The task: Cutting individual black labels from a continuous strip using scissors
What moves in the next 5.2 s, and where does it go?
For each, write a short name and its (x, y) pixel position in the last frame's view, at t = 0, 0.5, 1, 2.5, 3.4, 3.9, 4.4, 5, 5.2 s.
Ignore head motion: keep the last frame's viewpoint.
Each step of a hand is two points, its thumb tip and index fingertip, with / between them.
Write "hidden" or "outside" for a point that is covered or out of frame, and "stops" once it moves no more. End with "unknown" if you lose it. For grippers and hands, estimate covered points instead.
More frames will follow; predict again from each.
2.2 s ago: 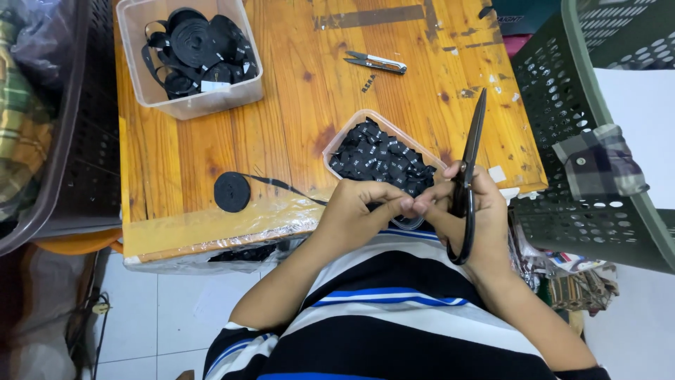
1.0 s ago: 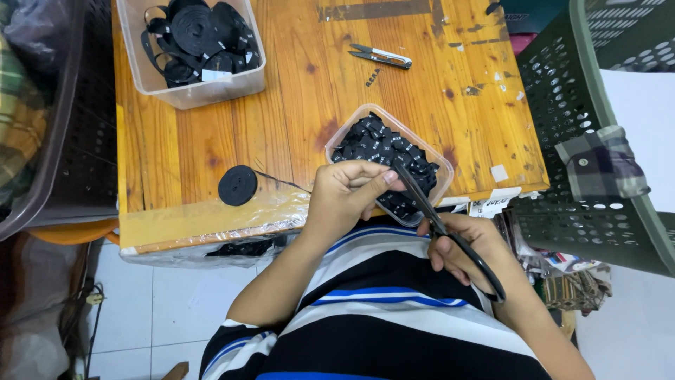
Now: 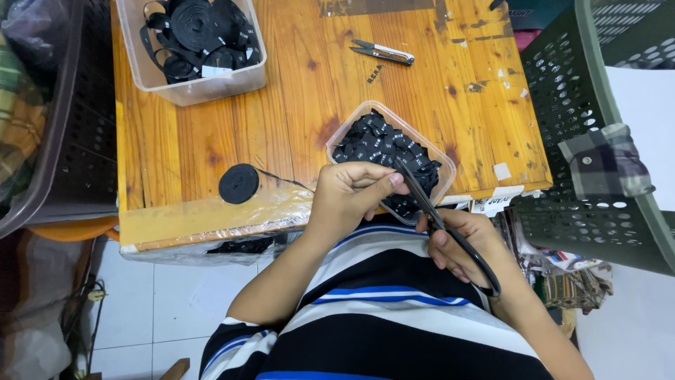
large black scissors: (439, 223) (438, 221) (478, 178) (452, 223) (447, 217) (445, 219) (482, 181) (493, 165) (502, 172)
black label strip roll: (238, 183) (238, 183) (241, 186) (252, 191) (248, 191) (249, 191) (248, 193) stops
left hand: (402, 178)/(403, 172) (401, 176)/(403, 173) (417, 197)/(418, 197) (415, 178)/(418, 177) (411, 178)/(415, 176) (411, 177)/(415, 177) (416, 186)/(419, 182) (422, 190)/(424, 183) (418, 186)/(422, 179)
right hand: (433, 231)/(418, 231) (430, 230)/(416, 232) (424, 202)/(454, 175) (440, 231)/(427, 224) (432, 223)/(421, 218) (431, 225)/(420, 220) (436, 210)/(456, 174) (442, 177)/(472, 158) (466, 189)/(476, 170)

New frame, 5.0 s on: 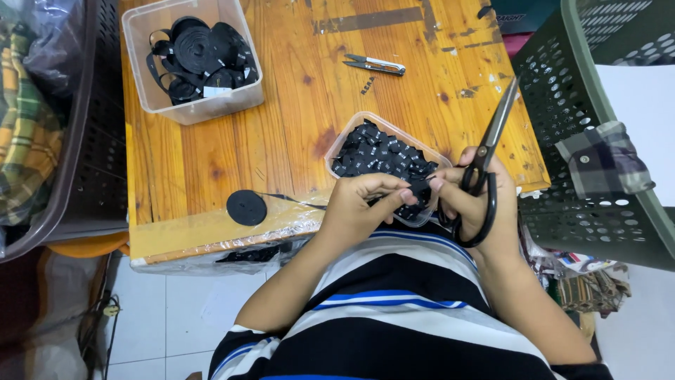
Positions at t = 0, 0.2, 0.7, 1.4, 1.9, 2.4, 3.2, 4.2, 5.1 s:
large black scissors: (482, 167) (491, 174) (454, 232) (442, 221) (443, 222) (443, 223) (453, 176) (512, 138) (434, 140)
black label strip roll: (247, 207) (246, 207) (249, 208) (250, 206) (250, 206) (249, 207) (252, 207) (229, 168) (237, 201)
left hand: (413, 194)/(415, 187) (408, 191)/(413, 183) (400, 179)/(403, 175) (395, 178)/(398, 176) (398, 180)/(399, 178) (396, 181)/(402, 179) (420, 203)/(417, 168) (209, 187)/(241, 153) (383, 179)/(388, 179)
right hand: (433, 180)/(461, 161) (456, 191)/(466, 173) (438, 240)/(430, 228) (426, 226)/(419, 224) (425, 233)/(420, 226) (424, 240)/(420, 231) (417, 200)/(431, 168) (468, 148)/(494, 127) (396, 172)/(409, 132)

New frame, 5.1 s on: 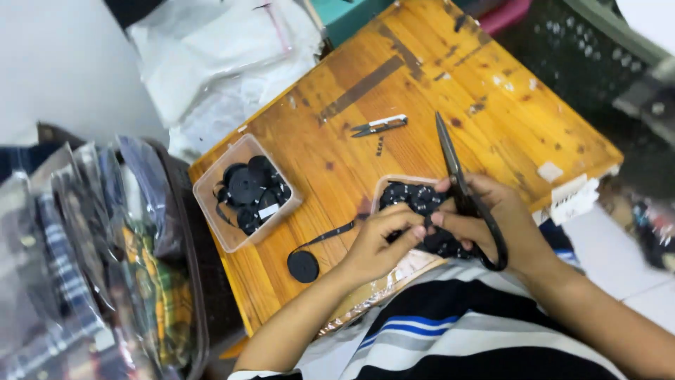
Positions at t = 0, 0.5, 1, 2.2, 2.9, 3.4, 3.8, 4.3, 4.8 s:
large black scissors: (464, 192) (482, 244) (466, 257) (438, 260) (430, 258) stops
black label strip roll: (304, 265) (287, 231) (287, 224) stops
shallow plastic tub of cut labels: (420, 214) (420, 214) (428, 204) (390, 218) stops
left hand: (425, 230)/(429, 230) (395, 197)/(400, 190) (387, 201)/(395, 194) (375, 199)/(379, 200) (386, 208)/(391, 205) stops
right hand: (435, 223)/(441, 188) (475, 281)/(436, 212) (436, 312)/(457, 235) (446, 298)/(439, 263) (438, 279)/(431, 260) (442, 277)/(434, 261) (440, 278)/(433, 260) (439, 277)/(433, 261) (439, 282)/(434, 265)

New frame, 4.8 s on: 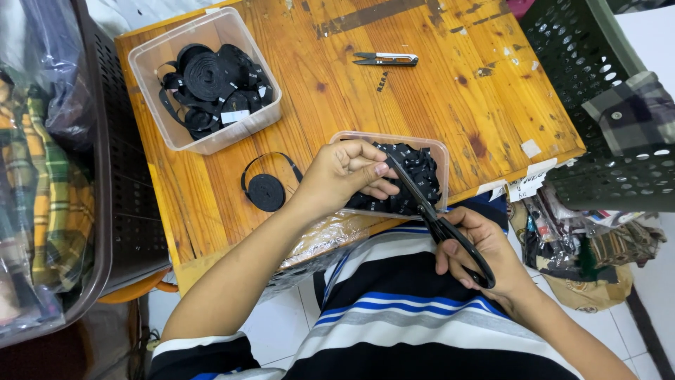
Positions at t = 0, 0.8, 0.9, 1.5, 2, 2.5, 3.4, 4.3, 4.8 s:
large black scissors: (435, 218) (471, 193) (467, 170) (447, 149) (460, 218) (435, 218) (435, 219) (431, 218) (429, 220)
left hand: (387, 169)/(389, 163) (392, 176)/(397, 162) (398, 189)/(404, 171) (403, 194)/(412, 192) (379, 160)/(389, 161) (377, 151)/(387, 160) (380, 158)/(386, 172) stops
right hand: (444, 244)/(437, 226) (470, 247)/(474, 186) (445, 212)/(475, 161) (423, 184)/(452, 142) (498, 280)/(449, 198) (458, 268)/(427, 210) (443, 249)/(427, 208) (435, 247)/(420, 214) (432, 248)/(419, 215)

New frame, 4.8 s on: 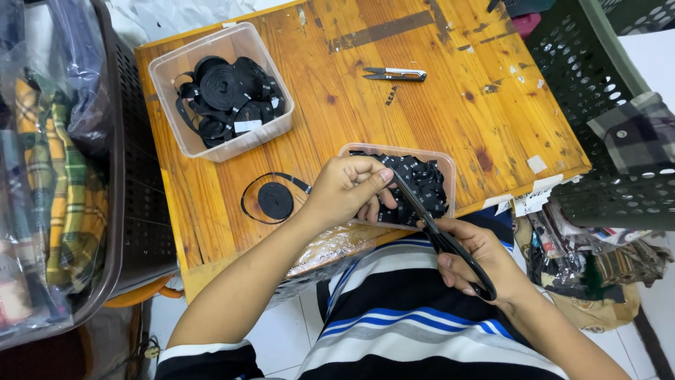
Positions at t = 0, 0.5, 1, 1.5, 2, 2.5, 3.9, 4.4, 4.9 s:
large black scissors: (436, 231) (456, 215) (434, 162) (474, 161) (464, 224) (435, 224) (430, 221) stops
left hand: (391, 172)/(396, 187) (388, 173)/(396, 185) (405, 201)/(408, 188) (398, 194)/(404, 192) (384, 166)/(387, 160) (385, 165)/(387, 162) (389, 171)/(393, 173) stops
right hand: (438, 259)/(426, 226) (448, 253)/(447, 200) (407, 198)/(429, 153) (439, 189)/(460, 149) (494, 265)/(443, 209) (445, 259)/(425, 219) (434, 226)/(421, 215) stops

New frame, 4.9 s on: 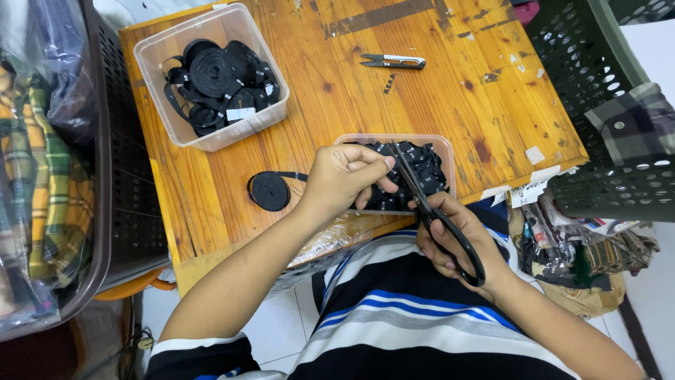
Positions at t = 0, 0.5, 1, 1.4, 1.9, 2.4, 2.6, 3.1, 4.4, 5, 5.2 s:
large black scissors: (430, 213) (429, 212) (428, 213) (427, 214) (429, 214) (431, 215) (447, 193) (455, 152) (429, 218) stops
left hand: (390, 163)/(392, 167) (391, 163)/(393, 166) (389, 163)/(393, 166) (391, 164)/(393, 166) (392, 164)/(393, 166) (390, 166)/(393, 167) (393, 165)/(397, 167) (398, 174)/(405, 178) (389, 170)/(393, 172) stops
right hand: (433, 220)/(419, 209) (431, 219)/(419, 207) (428, 221)/(420, 209) (422, 223)/(418, 213) (426, 220)/(416, 219) (430, 219)/(421, 215) (439, 207)/(437, 184) (416, 172)/(441, 139) (433, 244)/(405, 218) (435, 230)/(404, 215) (433, 229)/(404, 216)

